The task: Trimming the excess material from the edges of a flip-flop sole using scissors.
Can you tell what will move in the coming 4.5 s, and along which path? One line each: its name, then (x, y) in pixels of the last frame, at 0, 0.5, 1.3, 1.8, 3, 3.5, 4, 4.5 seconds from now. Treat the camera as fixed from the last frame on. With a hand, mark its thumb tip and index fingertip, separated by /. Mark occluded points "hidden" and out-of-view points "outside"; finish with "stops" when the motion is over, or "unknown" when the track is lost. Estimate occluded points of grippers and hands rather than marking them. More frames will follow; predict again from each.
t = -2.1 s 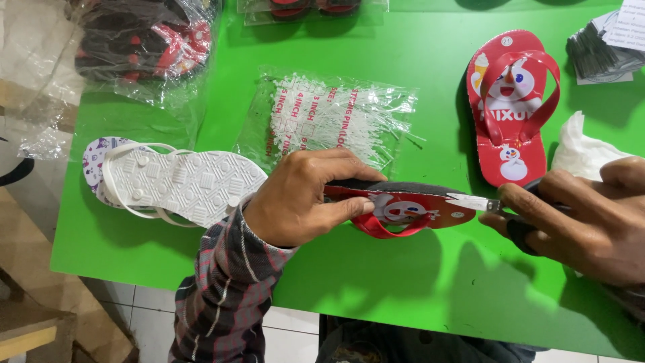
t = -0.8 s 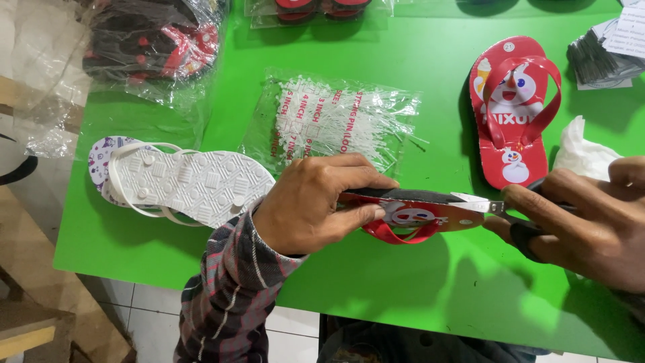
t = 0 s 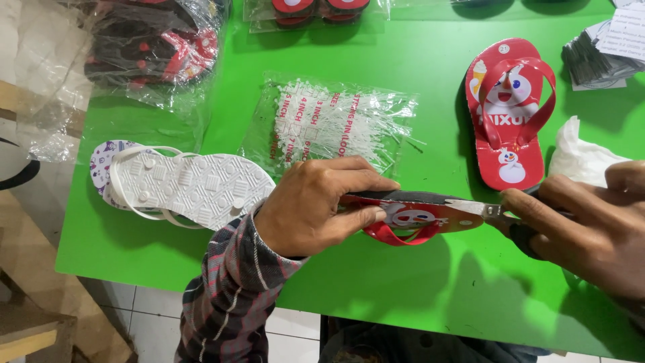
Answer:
red cartoon flip-flop with black sole: (410, 214) (410, 207) (392, 189) (378, 123) (358, 115) stops
red cartoon flip-flop with black sole: (507, 115) (507, 115) (507, 115) (514, 108) (498, 185) (458, 211) (409, 179) (410, 186)
black-handled scissors: (500, 214) (545, 182) (546, 165) (535, 160) (587, 263) (522, 263) (526, 231) (519, 238)
left hand: (382, 213)/(395, 186) (386, 208)/(395, 175) (373, 177)/(375, 156) (370, 141)/(346, 97) (424, 176)/(429, 161) (446, 201)/(468, 180) (414, 180)/(421, 183) (412, 178)/(420, 188)
right hand: (514, 218)/(517, 191) (521, 205)/(534, 167) (507, 189)/(543, 142) (494, 185)/(538, 132) (572, 277)/(563, 239) (514, 262)/(504, 244) (516, 246)/(516, 197) (515, 239)/(504, 206)

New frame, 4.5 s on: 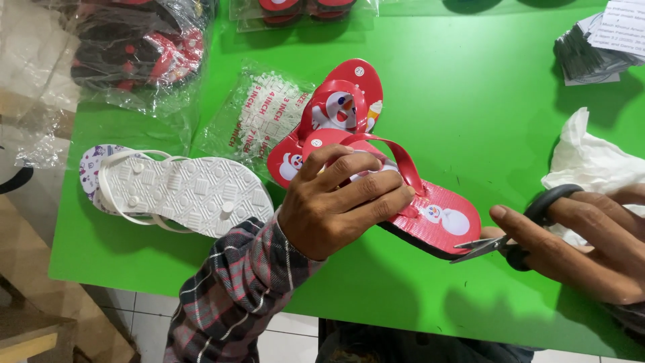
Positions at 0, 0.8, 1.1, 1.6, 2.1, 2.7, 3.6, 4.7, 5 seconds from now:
red cartoon flip-flop with black sole: (391, 194) (397, 197) (395, 197) (389, 194) (381, 190) (373, 188) (374, 187) (378, 174) (377, 172)
black-handled scissors: (509, 240) (511, 247) (512, 246) (512, 241) (506, 234) (503, 227) (493, 231) (518, 212) (516, 213)
left hand: (398, 182)/(407, 191) (401, 189)/(414, 192) (401, 188)/(410, 193) (397, 185)/(403, 193) (393, 179)/(397, 191) (392, 179)/(392, 186) (389, 176)/(391, 187) (395, 183)/(388, 200) (393, 185)/(382, 202)
right hand: (505, 240)/(494, 207) (502, 240)/(497, 206) (521, 233)/(500, 211) (515, 231)/(501, 207) (505, 227)/(495, 201) (512, 227)/(497, 191) (499, 238)/(489, 199) (476, 233)/(504, 193) (474, 231)/(496, 189)

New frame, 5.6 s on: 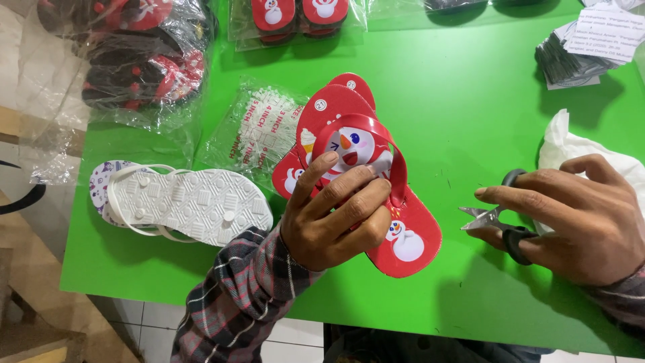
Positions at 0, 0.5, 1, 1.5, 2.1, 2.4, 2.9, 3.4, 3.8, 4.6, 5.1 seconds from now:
red cartoon flip-flop with black sole: (368, 179) (382, 204) (399, 194) (396, 191) (397, 189) (398, 186) (418, 173) (415, 173) (415, 172) (414, 171) (413, 167)
black-handled scissors: (501, 218) (493, 256) (488, 252) (485, 250) (486, 247) (490, 239) (506, 229) (502, 227) (501, 226) stops
left hand: (382, 204)/(382, 213) (393, 220)/(406, 216) (391, 209)/(422, 208) (386, 200)/(419, 203) (403, 205)/(420, 201) (403, 197)/(422, 193) (424, 189)/(440, 182) (419, 184)/(438, 179) (419, 185)/(438, 179) (410, 185)/(438, 175) (414, 182)/(438, 175)
right hand: (466, 231)/(483, 193) (502, 260)/(479, 223) (461, 236)/(472, 216) (465, 234)/(473, 214) (466, 226)/(473, 211) (477, 224)/(477, 201) (514, 222)/(492, 191) (482, 213)/(491, 192) (497, 213)/(490, 188) stops

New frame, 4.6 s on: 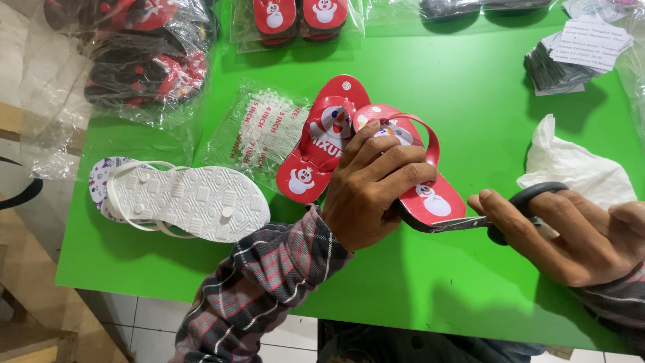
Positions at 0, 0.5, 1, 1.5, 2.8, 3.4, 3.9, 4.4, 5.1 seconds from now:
red cartoon flip-flop with black sole: (409, 168) (408, 165) (403, 161) (394, 159) (387, 158) (394, 153) (397, 159) (398, 160) (408, 169)
black-handled scissors: (492, 220) (493, 219) (493, 218) (494, 215) (495, 220) (508, 215) (514, 213) (515, 212) (534, 190)
left hand: (405, 182)/(432, 172) (409, 180)/(432, 173) (403, 171)/(430, 167) (406, 165)/(425, 163) (419, 167)/(424, 170) (437, 168)/(443, 161) (442, 190)/(460, 176) (441, 192)/(458, 175) (429, 219)/(416, 175)
right hand: (485, 207)/(483, 185) (484, 211)/(484, 183) (488, 211)/(485, 183) (481, 203)/(484, 181) (503, 226)/(489, 188) (498, 206)/(499, 183) (487, 243)/(477, 201) (496, 240)/(478, 203) (514, 214)/(498, 178)

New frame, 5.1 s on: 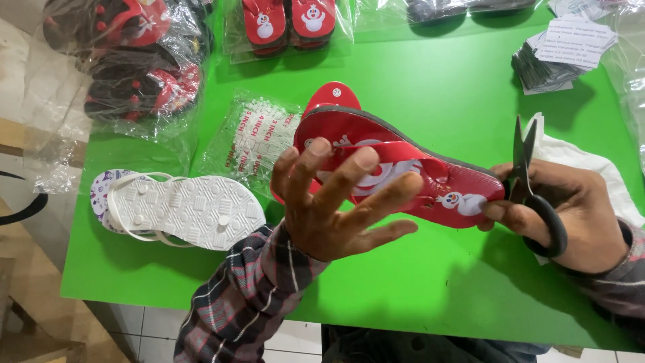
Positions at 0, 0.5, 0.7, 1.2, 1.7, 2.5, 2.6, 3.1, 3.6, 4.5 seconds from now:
red cartoon flip-flop with black sole: (401, 171) (393, 175) (393, 174) (386, 176) (348, 162) (354, 171) (355, 172) (355, 176) (357, 176) (362, 173)
black-handled scissors: (525, 189) (503, 213) (504, 216) (504, 210) (489, 194) (474, 212) (475, 214) (476, 219) (473, 222) (490, 201)
left hand: (421, 221)/(403, 179) (388, 215)/(316, 111) (387, 195)/(319, 123) (366, 179)/(315, 133) (328, 159)/(277, 107) (341, 169)/(292, 108) (342, 169)/(291, 108) (339, 168)/(289, 113) (345, 171)/(298, 114) (341, 172)/(295, 144)
right hand: (507, 213)/(490, 178) (468, 215)/(482, 194) (467, 216)/(481, 193) (467, 223)/(475, 195) (472, 231)/(483, 166) (451, 238)/(468, 192) (453, 241)/(471, 193) (453, 232)/(478, 205) (446, 244)/(472, 209) (462, 221)/(480, 178)

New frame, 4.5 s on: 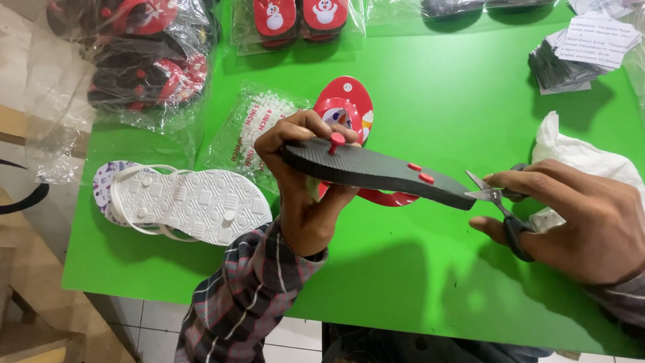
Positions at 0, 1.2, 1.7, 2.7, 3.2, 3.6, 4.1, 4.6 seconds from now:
red cartoon flip-flop with black sole: (377, 172) (370, 179) (370, 180) (410, 171) (426, 176) (435, 175) (427, 180) (426, 181)
black-handled scissors: (503, 204) (491, 229) (492, 228) (529, 203) (551, 193) (559, 208) (549, 205) (522, 215)
left hand: (355, 171)/(309, 141) (343, 171)/(299, 150) (345, 173)/(300, 152) (366, 185)/(334, 161) (388, 211)/(372, 127) (391, 232)/(378, 135) (385, 207)/(379, 144) (383, 199)/(393, 166)
right hand: (473, 223)/(493, 180) (475, 232)/(492, 212) (499, 227)/(495, 215) (491, 239)/(497, 150) (496, 221)/(525, 139) (503, 213)/(554, 153) (492, 224)/(541, 165) (484, 236)/(518, 191)

